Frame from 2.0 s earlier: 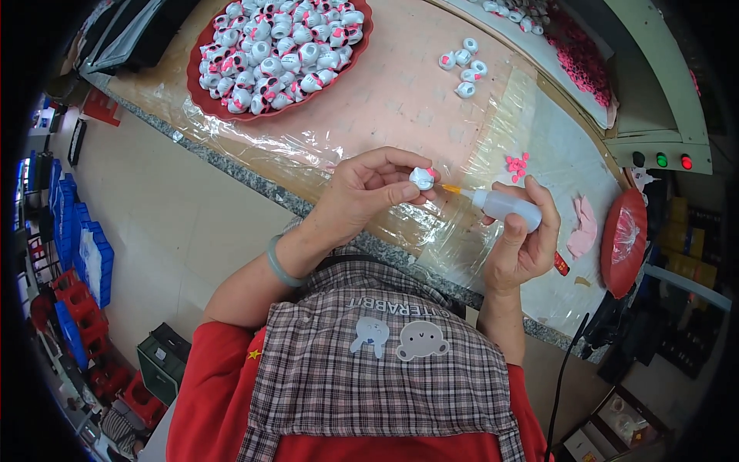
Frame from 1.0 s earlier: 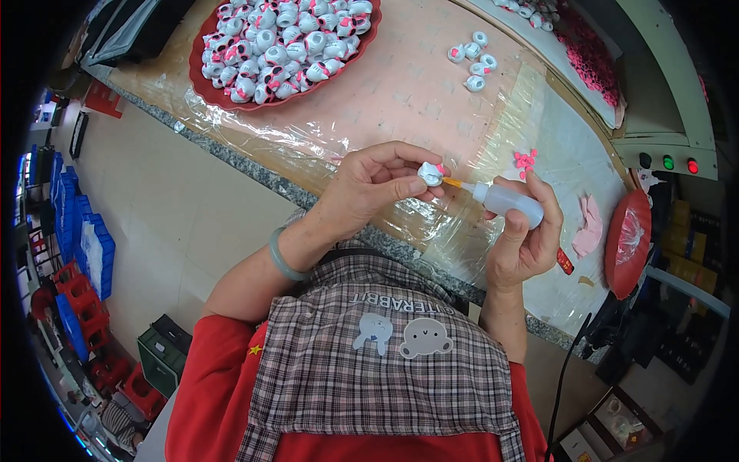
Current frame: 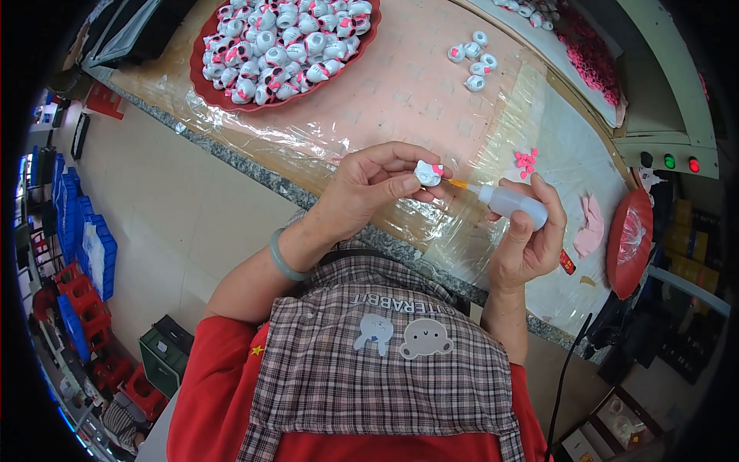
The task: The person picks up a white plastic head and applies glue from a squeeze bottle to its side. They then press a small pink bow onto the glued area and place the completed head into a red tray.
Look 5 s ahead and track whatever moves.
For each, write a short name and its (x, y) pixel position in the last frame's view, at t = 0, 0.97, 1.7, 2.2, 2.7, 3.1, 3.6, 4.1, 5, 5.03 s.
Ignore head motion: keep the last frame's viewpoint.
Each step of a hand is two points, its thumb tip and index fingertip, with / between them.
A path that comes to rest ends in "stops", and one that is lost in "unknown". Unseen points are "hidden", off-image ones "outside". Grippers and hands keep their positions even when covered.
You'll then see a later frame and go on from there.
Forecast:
glue squeeze bottle with orange nozzle: (510, 203) (506, 203) (556, 185) (537, 187) (555, 188) (530, 197) (516, 205) (504, 205) (487, 212) (486, 212)
white plastic cat head: (428, 173) (428, 173) (424, 176) (426, 176) (425, 176) (431, 175) (437, 185) (438, 186) (430, 179) (429, 179)
small pink bow piece with dark centers: hidden hidden hidden hidden (529, 183) (499, 193) (476, 202) (456, 203) (445, 199) (444, 198)
left hand: (419, 177)/(437, 159) (418, 176)/(439, 160) (412, 179)/(432, 161) (414, 179)/(434, 162) (412, 179)/(432, 161) (424, 180)/(439, 162) (430, 191)/(443, 168) (430, 193)/(445, 171) (418, 178)/(437, 165) (417, 179)/(437, 165)
right hand: (520, 211)/(535, 177) (515, 208)/(530, 174) (543, 183)/(554, 179) (526, 184)/(531, 170) (532, 180)/(528, 181) (508, 194)/(502, 186) (486, 203)/(483, 194) (466, 205)/(469, 195) (452, 205)/(456, 198) (452, 207)/(456, 200)

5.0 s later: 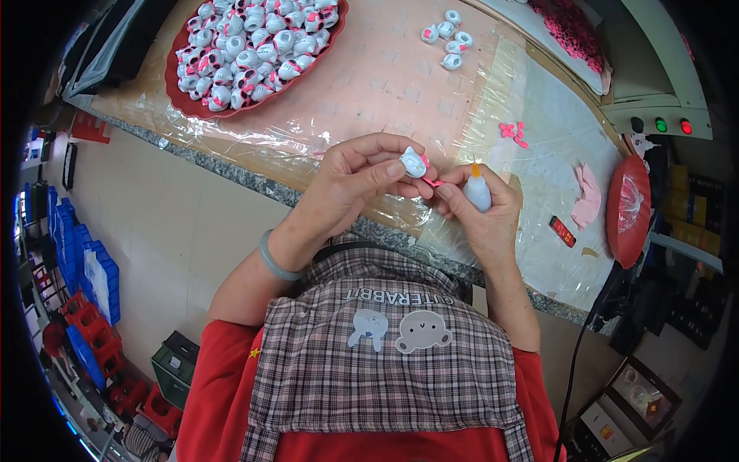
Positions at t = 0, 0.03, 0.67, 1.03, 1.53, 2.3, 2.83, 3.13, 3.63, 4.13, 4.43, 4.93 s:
glue squeeze bottle with orange nozzle: (477, 191) (476, 190) (479, 181) (477, 178) (473, 192) (455, 193) (467, 180) (467, 170) (471, 167) (484, 179) (482, 180) (484, 185)
white plastic cat head: (413, 163) (413, 163) (426, 176) (427, 178) (422, 179) (414, 175) (423, 169) (423, 160) (424, 164) (232, 53) hidden hidden
small pink bow piece with dark centers: (432, 181) (431, 181) (433, 184) (431, 185) (433, 180) (424, 175) (435, 170) (435, 160) (436, 164) hidden hidden hidden
left hand: (401, 163)/(419, 148) (400, 164)/(419, 148) (417, 187)/(429, 161) (415, 188)/(428, 162) (422, 191)/(432, 167) (412, 183)/(418, 165) (419, 179)/(430, 155) (417, 170)/(429, 150) (421, 171)/(430, 158) (240, 69)/(232, 35) (274, 38)/(280, 15) (429, 40)/(434, 23)
right hand: (440, 187)/(444, 180) (440, 189)/(444, 182) (449, 188)/(448, 186) (446, 186)/(445, 185) (435, 188)/(443, 190) (425, 184)/(439, 175) (438, 176)/(449, 171) (433, 170)/(446, 160) (433, 164)/(451, 153) (454, 179)/(451, 165) (453, 180)/(451, 167) (451, 185)/(450, 171)

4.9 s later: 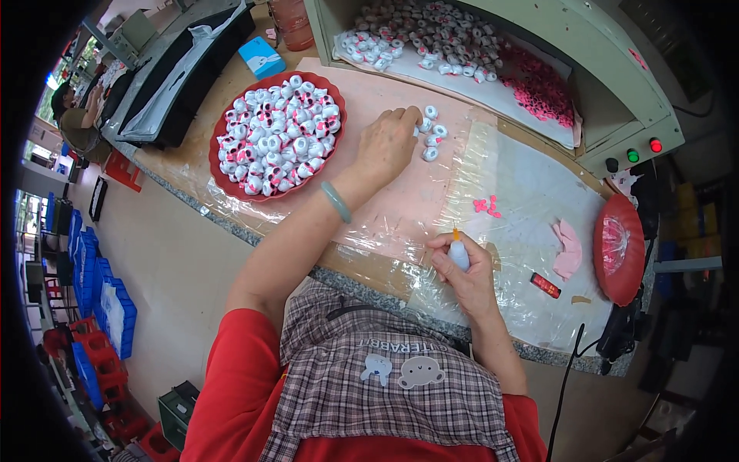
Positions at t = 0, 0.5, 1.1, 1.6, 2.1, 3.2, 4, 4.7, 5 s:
glue squeeze bottle with orange nozzle: (458, 253) (469, 241) (486, 239) (488, 240) (479, 253) (473, 253) (470, 256) stops
white plastic cat head: (416, 129) (404, 216) (409, 240) (406, 237) stops
left hand: (414, 136)/(416, 120) (389, 205)/(411, 203) (404, 238)/(416, 223) (405, 248)/(410, 234) (404, 251)/(413, 229) (404, 250)/(411, 228) stops
right hand: (431, 256)/(431, 244) (468, 239)/(465, 224) (482, 239)/(497, 220) (499, 235)/(499, 204) (488, 254)/(503, 214) (479, 255)/(492, 218) (473, 260)/(489, 223) stops

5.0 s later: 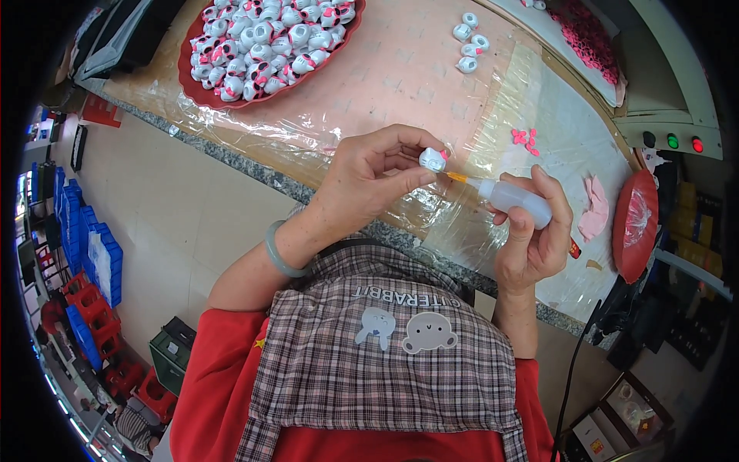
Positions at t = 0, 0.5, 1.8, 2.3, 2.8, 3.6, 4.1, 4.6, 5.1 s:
glue squeeze bottle with orange nozzle: (514, 200) (525, 200) (517, 198) (557, 183) (566, 172) (549, 154) (556, 182) (514, 196) (499, 193)
white plastic cat head: (433, 159) (436, 160) (436, 158) (434, 159) (435, 164) (437, 164) (438, 164) (446, 182) (447, 188)
small pink bow piece with dark centers: hidden hidden hidden hidden hidden (530, 144) (531, 167) (466, 195) (450, 195)
left hand: (430, 173)/(439, 146) (431, 175)/(439, 147) (427, 168)/(440, 144) (426, 169)/(436, 145) (427, 174)/(437, 150) (426, 176)/(441, 151) (427, 175)/(441, 148) (437, 194)/(452, 164) (438, 199)/(455, 176)
right hand: (519, 206)/(539, 167) (535, 213)/(551, 166) (522, 207)/(540, 166) (546, 186)/(564, 172) (551, 166)/(556, 163) (535, 152)/(545, 144) (533, 172)/(529, 168) (476, 200)/(483, 191) (461, 200)/(477, 189)

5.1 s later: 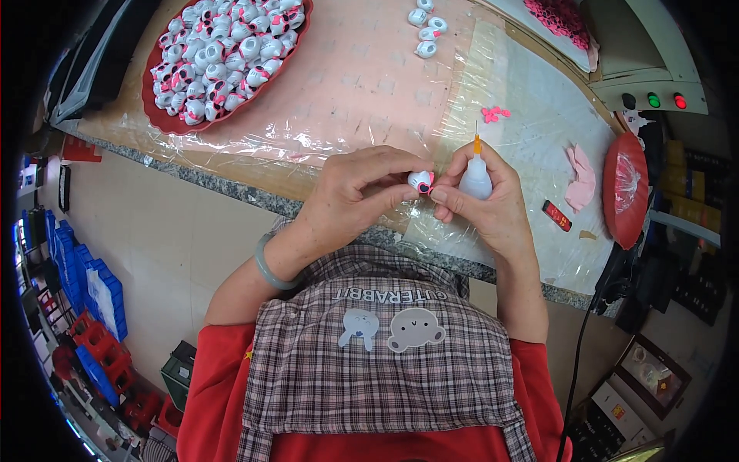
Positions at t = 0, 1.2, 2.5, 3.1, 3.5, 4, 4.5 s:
glue squeeze bottle with orange nozzle: (476, 178) (411, 119) (380, 92) (419, 128) (453, 165) (479, 163) (495, 143)
white plastic cat head: (420, 180) (362, 131) (329, 102) (222, 95) hidden hidden hidden
white plastic cat head: (426, 49) (426, 49) (426, 49) (426, 49) (426, 49) (428, 47) (405, 126)
small pink bow piece with dark centers: (424, 187) (382, 122) (345, 94) hidden hidden hidden hidden
left hand: (411, 193)/(426, 167) (361, 145)/(360, 125) (329, 115)/(327, 98) (227, 109)/(222, 86) (243, 52)/(245, 17) (429, 56)/(426, 42) (399, 135)/(414, 110)
right hand: (436, 190)/(452, 177) (382, 126)/(387, 110) (336, 106)/(346, 93) (374, 132)/(377, 119) (416, 164)/(423, 155) (442, 157)/(451, 144) (485, 148)/(491, 127)

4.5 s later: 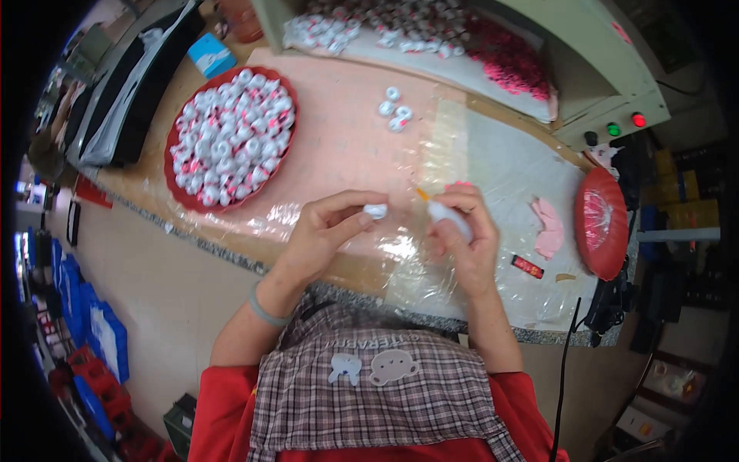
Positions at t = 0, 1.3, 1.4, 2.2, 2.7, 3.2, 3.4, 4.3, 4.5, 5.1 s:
glue squeeze bottle with orange nozzle: (448, 217) (449, 237) (448, 237) (439, 238) (437, 240) (451, 230) (446, 233) (440, 236) (440, 233) (500, 198)
white plastic cat head: (375, 211) (374, 226) (374, 227) (377, 228) (376, 227) (374, 226) (375, 227) (371, 223) stops
left hand: (371, 219)/(382, 198) (370, 237)/(376, 211) stops
right hand: (440, 222)/(443, 205) (454, 243)/(471, 196) (453, 241)/(469, 196) (445, 243)/(456, 202) (434, 247)/(453, 210) (459, 232)/(469, 193) (452, 236)/(462, 197) (446, 236)/(455, 200) (445, 234)/(454, 198) (487, 203)/(497, 182)

